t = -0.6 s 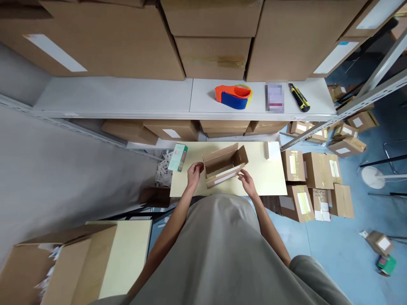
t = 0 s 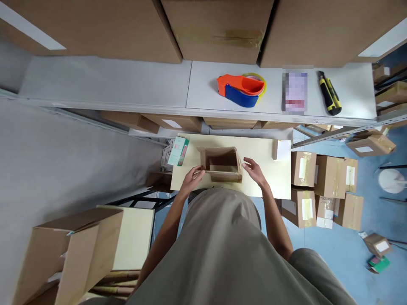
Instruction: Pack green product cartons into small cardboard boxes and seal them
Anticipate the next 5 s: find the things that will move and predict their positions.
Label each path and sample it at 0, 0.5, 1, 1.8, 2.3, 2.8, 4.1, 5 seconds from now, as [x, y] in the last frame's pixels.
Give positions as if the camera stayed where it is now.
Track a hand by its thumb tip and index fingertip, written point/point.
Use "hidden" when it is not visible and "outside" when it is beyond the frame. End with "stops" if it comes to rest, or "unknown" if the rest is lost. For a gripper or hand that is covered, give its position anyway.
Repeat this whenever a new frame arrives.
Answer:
small brown cardboard box: [221, 164] [218, 167] [219, 173] [223, 175] [222, 176] [218, 174] [214, 168] [214, 168]
orange and blue tape dispenser: [241, 89] [241, 89] [241, 89] [241, 89] [241, 89] [241, 89] [239, 90] [210, 170]
left hand: [205, 171]/[202, 167] [204, 175]/[203, 164] [205, 173]/[203, 166] [211, 172]/[207, 161] [209, 170]/[209, 166] [206, 168]/[210, 159] [215, 125]/[218, 114] [204, 185]/[205, 181]
right hand: [242, 163]/[242, 159] [230, 172]/[232, 168] [234, 172]/[236, 167] [240, 177]/[244, 169] [239, 173]/[243, 171] unknown

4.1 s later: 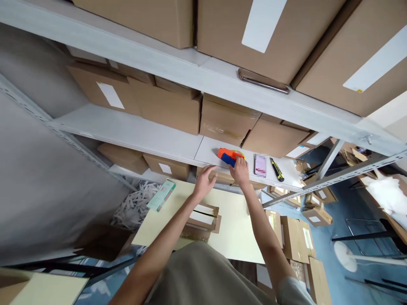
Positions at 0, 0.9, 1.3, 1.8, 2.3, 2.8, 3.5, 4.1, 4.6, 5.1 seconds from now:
orange and blue tape dispenser: [231, 158] [203, 211] [190, 230] [189, 230] [204, 217] [209, 215] [208, 216] [209, 217] [245, 226] hidden
left hand: [215, 174]/[218, 168] [194, 225]/[194, 223] [182, 215]/[185, 213] [181, 215]/[184, 218] [181, 203]/[180, 209] [182, 204]/[180, 209] [188, 208]/[187, 211] [198, 209]/[201, 202] [202, 211]/[200, 202] [202, 211]/[199, 202]
right hand: [230, 165]/[234, 157] [196, 220]/[200, 219] [185, 241]/[192, 234] unknown

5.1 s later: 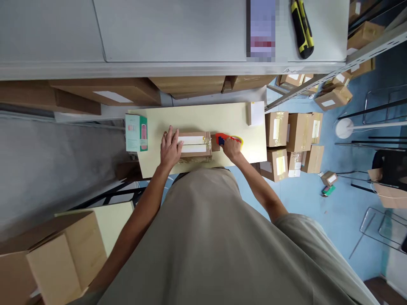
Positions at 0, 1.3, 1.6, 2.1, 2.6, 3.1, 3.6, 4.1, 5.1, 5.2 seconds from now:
small brown cardboard box: [195, 146] [155, 158] [155, 158] [155, 158] [183, 151] [192, 146] [186, 131] [190, 143] [183, 156] [178, 161]
orange and blue tape dispenser: hidden [196, 118] [180, 105] outside [174, 19] stops
left hand: [183, 141]/[178, 129] [195, 147]/[182, 133] [188, 143]/[165, 126] [193, 77]/[156, 5] [170, 147]/[161, 142] [186, 148]/[182, 149] [175, 150]/[173, 145] [173, 149]/[174, 138] [175, 175]/[166, 164] [173, 180]/[162, 170]

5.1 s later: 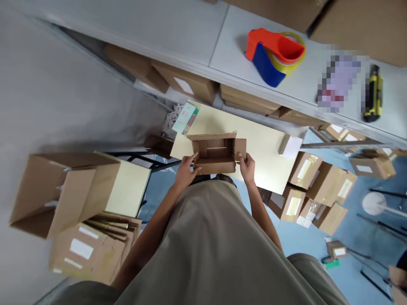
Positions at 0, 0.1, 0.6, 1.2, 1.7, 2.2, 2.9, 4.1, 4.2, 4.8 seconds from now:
small brown cardboard box: [216, 154] [210, 156] [141, 184] [66, 228] [42, 237] [50, 234] [19, 253] [19, 253] [19, 253] [55, 229]
small crumpled paper ball: hidden hidden hidden hidden hidden [74, 178] [102, 197] hidden hidden [105, 194]
large crumpled white paper: hidden hidden hidden hidden hidden hidden [57, 215] [79, 218] [89, 214] [107, 204]
left hand: [200, 166]/[198, 154] [196, 170]/[192, 158] [157, 193]/[148, 184] [112, 222]/[107, 218] [91, 223]/[85, 218] [102, 222]/[96, 216] [53, 220]/[54, 212] [78, 226]/[74, 222] [90, 221]/[86, 218] [99, 226]/[103, 221]
right hand: [240, 153]/[238, 157] [234, 153]/[233, 156] [172, 169]/[180, 167] [102, 195]/[113, 190] [63, 190]/[63, 184] [73, 184]/[73, 182] [95, 203]/[97, 202] [56, 226]/[71, 216] [68, 219]/[83, 211] [109, 190]/[114, 188]

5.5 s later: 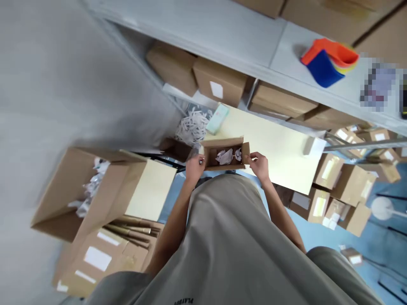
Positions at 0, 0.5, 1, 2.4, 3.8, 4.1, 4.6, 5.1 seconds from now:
small brown cardboard box: [223, 154] [260, 138] [269, 137] [257, 142] [123, 204] [98, 224] [95, 221] [96, 217]
green product carton: [218, 119] [218, 119] [219, 120] [248, 148] [148, 192] [131, 206] [119, 210] [119, 210]
small crumpled paper ball: [238, 154] [265, 148] [265, 148] hidden hidden hidden hidden hidden
large crumpled white paper: [225, 157] [263, 138] [263, 138] [263, 138] [140, 185] [126, 198] [132, 194] [132, 194]
left hand: [202, 161]/[206, 158] [227, 133]/[223, 130] [218, 132]/[215, 129] [235, 145]/[242, 135] [139, 211]/[142, 209] [128, 225]/[131, 221] [91, 192]/[85, 187] [102, 175]/[107, 172]
right hand: [245, 155]/[247, 158] [271, 150]/[271, 154] [277, 150]/[275, 152] [263, 154]/[264, 144] [161, 175]/[170, 179] [145, 185]/[151, 188] [142, 185]/[145, 184] [149, 183]/[151, 181]

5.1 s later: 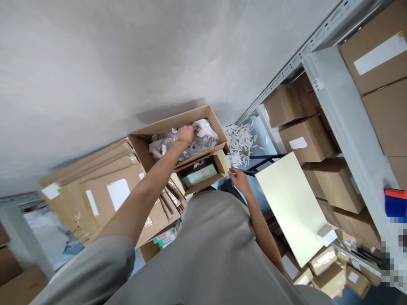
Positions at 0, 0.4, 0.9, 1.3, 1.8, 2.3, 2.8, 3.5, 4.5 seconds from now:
small brown cardboard box: [200, 173] [200, 173] [202, 175] [202, 173] [201, 173] [204, 172] [201, 175] [277, 193] [303, 207]
green product carton: [200, 175] [200, 175] [200, 175] [200, 175] [200, 175] [200, 175] [201, 177] [275, 194] hidden
large crumpled white paper: [199, 164] [199, 164] [199, 164] [199, 164] [199, 164] [200, 165] [201, 166] [278, 187] hidden
crumpled white paper wad: hidden [201, 133] [194, 163] [205, 175] [205, 175] [205, 175] [206, 176] [277, 196] hidden
crumpled white paper scrap: hidden hidden hidden hidden [193, 131] [193, 173] [191, 185] [265, 188] hidden
left hand: [196, 134]/[196, 133] [201, 137]/[200, 134] [187, 168]/[189, 166] [195, 154]/[197, 151] [195, 135]/[193, 126] [189, 182]/[192, 167] [188, 186]/[184, 181] [268, 189]/[266, 181] [297, 197]/[300, 194]
right hand: [228, 172]/[227, 170] [226, 170]/[224, 168] [222, 166]/[221, 164] [221, 168]/[219, 165] [226, 171]/[224, 168] [218, 168]/[218, 164] [221, 170]/[222, 175] [288, 207]/[283, 212] [310, 218]/[309, 210]

